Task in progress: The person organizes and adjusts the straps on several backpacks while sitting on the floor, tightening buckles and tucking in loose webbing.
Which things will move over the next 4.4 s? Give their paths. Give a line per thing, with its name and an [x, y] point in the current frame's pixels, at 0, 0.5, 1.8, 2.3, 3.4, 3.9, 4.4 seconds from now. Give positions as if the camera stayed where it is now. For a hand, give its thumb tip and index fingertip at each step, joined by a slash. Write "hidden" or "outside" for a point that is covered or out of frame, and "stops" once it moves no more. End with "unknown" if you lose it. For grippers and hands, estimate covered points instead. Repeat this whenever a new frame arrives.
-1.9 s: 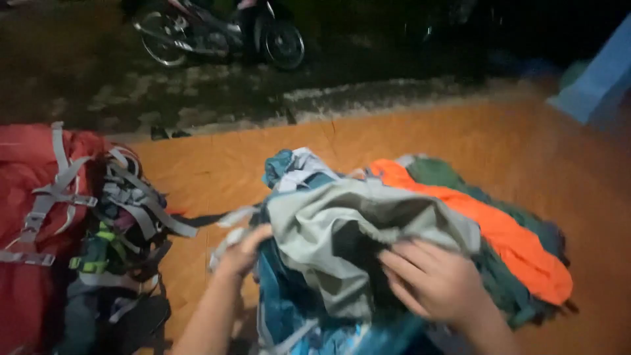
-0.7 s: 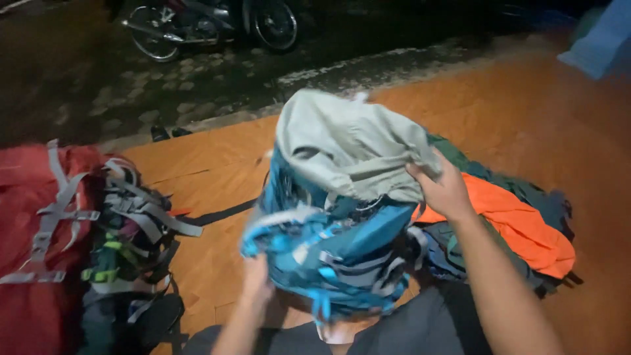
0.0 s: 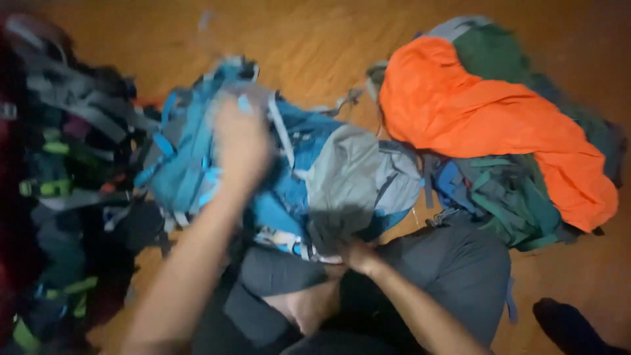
teal and grey hiking backpack: [276, 168] [275, 159] [294, 163] [320, 180] [352, 208] [323, 198] [317, 184]
left hand: [252, 131]/[247, 104] [324, 260]/[318, 250] [328, 192]/[336, 185] [308, 189]/[325, 188] [475, 308]/[472, 305] [400, 219]/[402, 204] [385, 196]/[389, 186]
right hand: [336, 251]/[334, 242] [381, 240]/[382, 238] [464, 315]/[466, 334] [523, 298]/[523, 276] [520, 318]/[519, 320] unknown

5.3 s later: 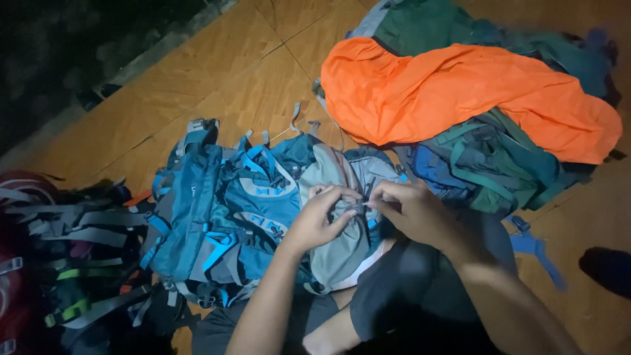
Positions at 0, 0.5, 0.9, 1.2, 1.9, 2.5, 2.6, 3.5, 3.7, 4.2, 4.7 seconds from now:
left hand: [355, 209]/[358, 195] [352, 211]/[352, 180] [346, 206]/[357, 178] [344, 202]/[355, 180] [370, 224]/[377, 184] [390, 215]/[393, 195] [393, 216]/[397, 195] [331, 202]/[332, 188] [330, 202]/[328, 196] [302, 190]/[284, 176] [293, 183]/[282, 187]
right hand: [372, 201]/[378, 206] [365, 214]/[366, 197] [359, 215]/[366, 207] [362, 210]/[366, 197] [381, 211]/[375, 190] [396, 200]/[398, 186] [396, 201]/[396, 188] [507, 168]/[505, 163] [572, 138]/[573, 139] [416, 152]/[421, 149] [309, 208]/[301, 196]

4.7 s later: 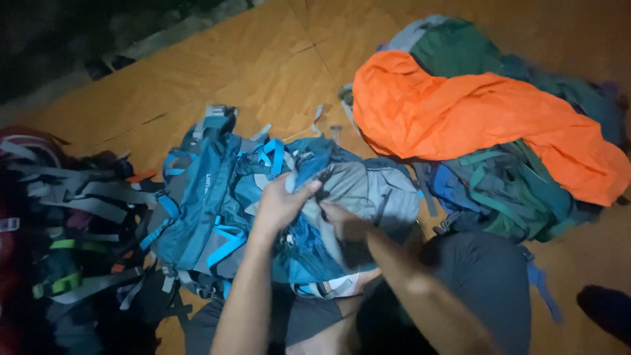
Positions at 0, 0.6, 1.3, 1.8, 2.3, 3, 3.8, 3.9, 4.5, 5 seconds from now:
teal and grey hiking backpack: [279, 205] [271, 202] [274, 206] [275, 204] [274, 205] [283, 201] [282, 203] [282, 202] [287, 204] [296, 207]
left hand: [318, 183]/[304, 185] [266, 198]/[256, 179] [324, 256]/[286, 231] [306, 273]/[286, 242] [353, 214]/[359, 190] [348, 210]/[348, 198] [352, 210]/[351, 195] [355, 211]/[355, 195] [328, 189]/[314, 165] [344, 177]/[350, 174]
right hand: [323, 209]/[316, 197] [323, 200]/[322, 194] [347, 218]/[343, 213] [344, 234]/[344, 229] [361, 209]/[361, 173] [359, 200]/[356, 196] [359, 201]/[355, 198] [358, 201]/[355, 198] [354, 198]/[356, 198] [345, 187]/[350, 160]

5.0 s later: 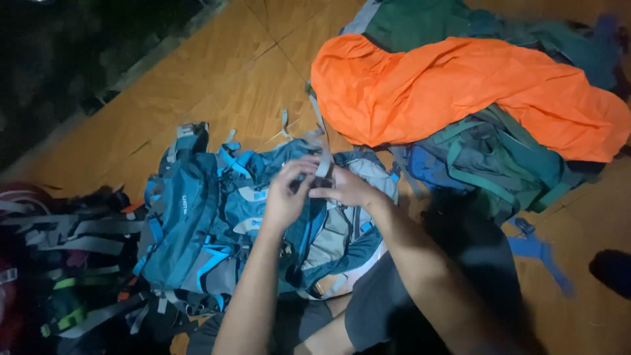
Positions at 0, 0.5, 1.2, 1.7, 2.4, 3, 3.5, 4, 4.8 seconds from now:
teal and grey hiking backpack: [258, 214] [263, 204] [262, 211] [259, 212] [260, 217] [245, 209] [244, 201] [237, 199] [232, 213]
left hand: [305, 177]/[309, 172] [300, 203]/[296, 185] [299, 209]/[309, 184] [300, 211]/[308, 184] [344, 231]/[345, 212] [341, 217]/[341, 202] [348, 176]/[363, 162] [356, 177]/[362, 169] [317, 223]/[308, 224]
right hand: [304, 187]/[312, 157] [425, 139]/[423, 134] [304, 191]/[311, 200] [311, 201]/[313, 205] [354, 177]/[361, 184] [365, 194]/[371, 197] [364, 179]/[366, 168] [364, 194]/[363, 194] [347, 191]/[337, 185]

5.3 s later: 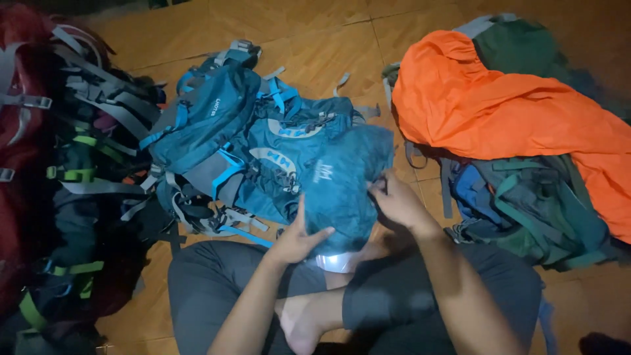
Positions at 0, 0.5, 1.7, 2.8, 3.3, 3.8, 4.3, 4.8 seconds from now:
left hand: [331, 229]/[307, 191] [348, 250]/[349, 213] [289, 187]/[304, 178] [309, 162]/[307, 133] [364, 141]/[357, 149] [366, 142]/[362, 145] [333, 145]/[302, 135] [373, 288]/[379, 280]
right hand: [370, 183]/[378, 178] [367, 194]/[361, 173] [352, 203]/[360, 166] [365, 173]/[365, 169] [371, 166]/[375, 164] [348, 190]/[356, 201] [372, 225]/[379, 224] [370, 213]/[369, 202]

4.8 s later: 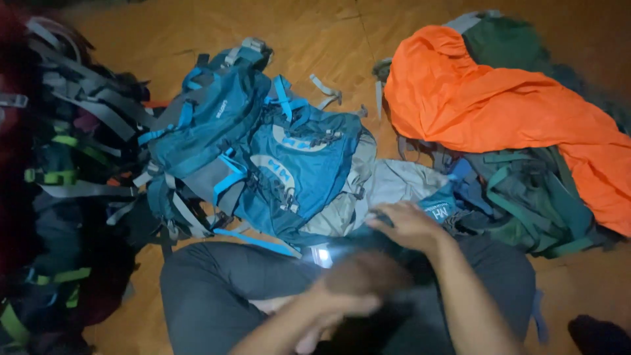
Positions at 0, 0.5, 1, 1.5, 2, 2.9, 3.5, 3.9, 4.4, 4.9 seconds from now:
teal and grey hiking backpack: [276, 161] [283, 161] [287, 163] [279, 164] [271, 160] [272, 163] [274, 160] [274, 162] [278, 161] [258, 171]
left hand: [377, 290]/[383, 281] [332, 232]/[314, 204] [236, 201]/[231, 181] [282, 225]/[287, 202] [268, 199]/[264, 176] [280, 190]/[281, 186] [281, 196]/[282, 192] [278, 197]/[282, 192] [277, 193]/[279, 185] [216, 206]/[219, 197]
right hand: [372, 215]/[369, 204] [401, 190]/[397, 173] [370, 213]/[365, 210] [338, 197]/[343, 187] [338, 209]/[333, 203] [358, 176]/[362, 167] [334, 191]/[337, 186] [292, 136]/[298, 108] [362, 83]/[366, 86] [302, 238]/[304, 226]

